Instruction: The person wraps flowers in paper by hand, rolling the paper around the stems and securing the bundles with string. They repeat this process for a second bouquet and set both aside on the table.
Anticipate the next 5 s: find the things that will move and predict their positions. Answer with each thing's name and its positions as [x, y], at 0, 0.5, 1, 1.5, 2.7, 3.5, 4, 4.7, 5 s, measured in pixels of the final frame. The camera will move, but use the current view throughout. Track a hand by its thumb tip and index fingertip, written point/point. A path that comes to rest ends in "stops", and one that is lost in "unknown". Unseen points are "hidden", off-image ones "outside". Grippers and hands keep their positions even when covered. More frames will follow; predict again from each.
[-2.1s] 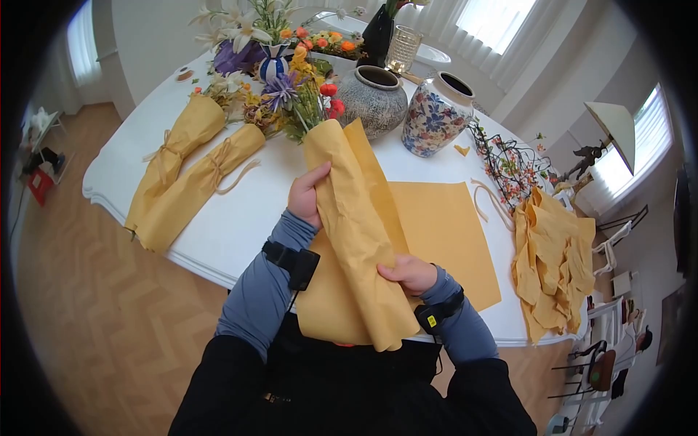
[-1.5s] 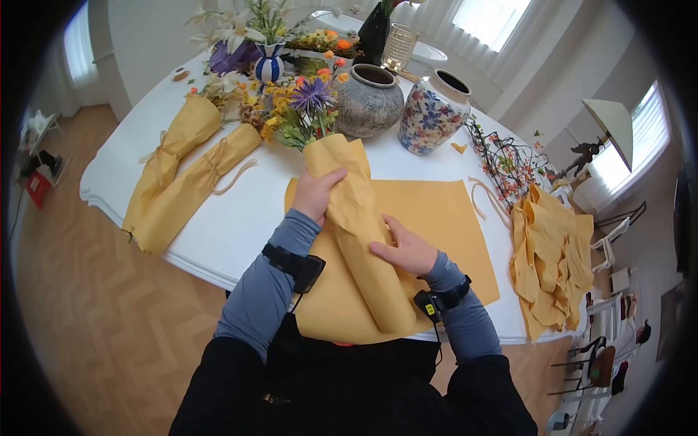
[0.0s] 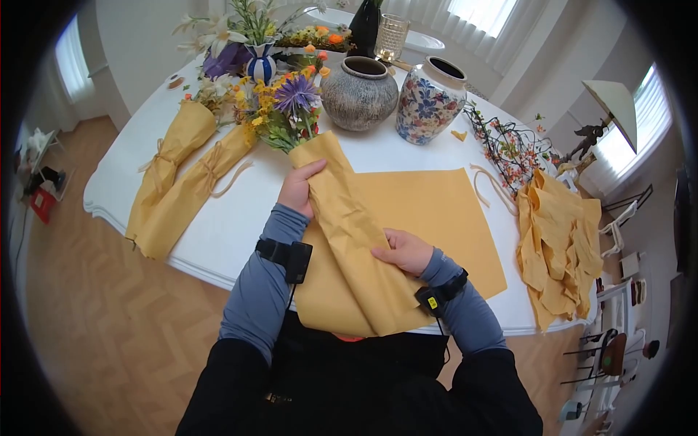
bouquet of purple, red and yellow flowers in yellow paper: [340, 213] [350, 209] [346, 210] [349, 208] [352, 214] [357, 219] [358, 221] [350, 234] [350, 234]
tan string: [486, 179] [486, 179] [486, 179] [491, 185] [459, 216] [428, 209] [389, 206] [392, 215] [391, 222]
left hand: [321, 161]/[332, 157] [343, 177]/[344, 163] [335, 178]/[334, 163] [337, 178]/[335, 162] [341, 177]/[344, 161] [352, 188]/[353, 175] [355, 192]/[344, 186] [329, 210]/[316, 193] [305, 198]/[305, 183]
right hand: [372, 252]/[358, 242] [383, 257]/[380, 248] [432, 246]/[432, 249] [484, 203]/[487, 207] [401, 203]/[402, 203] [358, 207]/[351, 195] [411, 205]/[409, 198] [431, 206]/[426, 209] [425, 213]/[415, 221]

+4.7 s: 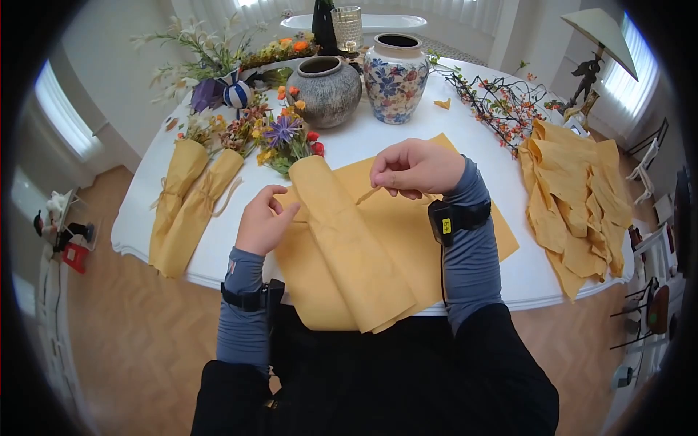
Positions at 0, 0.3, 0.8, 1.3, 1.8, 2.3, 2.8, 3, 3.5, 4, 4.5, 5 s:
tan string: [361, 199] [355, 208] [334, 202] [295, 222] [292, 206] [296, 210] [306, 207] [304, 206] [293, 205] [307, 225] [304, 225] [292, 217]
left hand: [297, 207]/[286, 194] [269, 201]/[267, 188] [258, 204]/[255, 186] [293, 189]/[291, 175] [284, 194]/[284, 185] [308, 223]/[309, 215] [302, 210]/[313, 217] [295, 205]/[313, 203] [266, 199]/[278, 203] [277, 212]/[287, 219] [292, 217]/[301, 227] [290, 216]/[299, 225]
right hand: [378, 181]/[377, 186] [366, 190]/[362, 200] [329, 172]/[326, 177] [301, 227]/[302, 224] [300, 205]/[306, 214] [306, 210]/[308, 211] [309, 207]/[304, 202] [305, 207]/[302, 202] [310, 197]/[309, 200] [349, 193]/[354, 203] [314, 198]/[322, 208] [299, 204]/[296, 213]

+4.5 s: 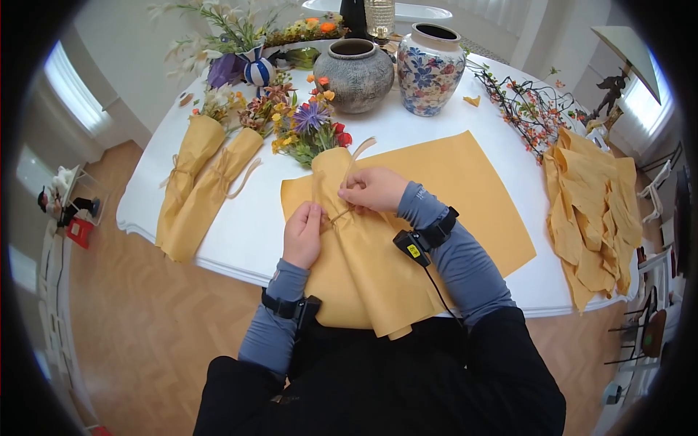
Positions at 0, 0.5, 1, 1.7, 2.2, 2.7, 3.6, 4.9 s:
tan string: [336, 218] [326, 208] [323, 211] [332, 213] [334, 210] [337, 211] [335, 210] [337, 216]
left hand: [317, 205]/[325, 217] [314, 205]/[323, 214] [295, 169]/[307, 174] [322, 199]/[328, 199] [335, 211]/[334, 209] [335, 211]/[333, 211] [336, 216]/[327, 210] [333, 228]/[326, 227]
right hand: [343, 187]/[349, 198] [327, 193]/[322, 202] [333, 209]/[328, 209] [331, 207]/[336, 208] [335, 200]/[341, 199] [342, 205]/[340, 201] [340, 207]/[337, 198] [351, 181]/[357, 183]

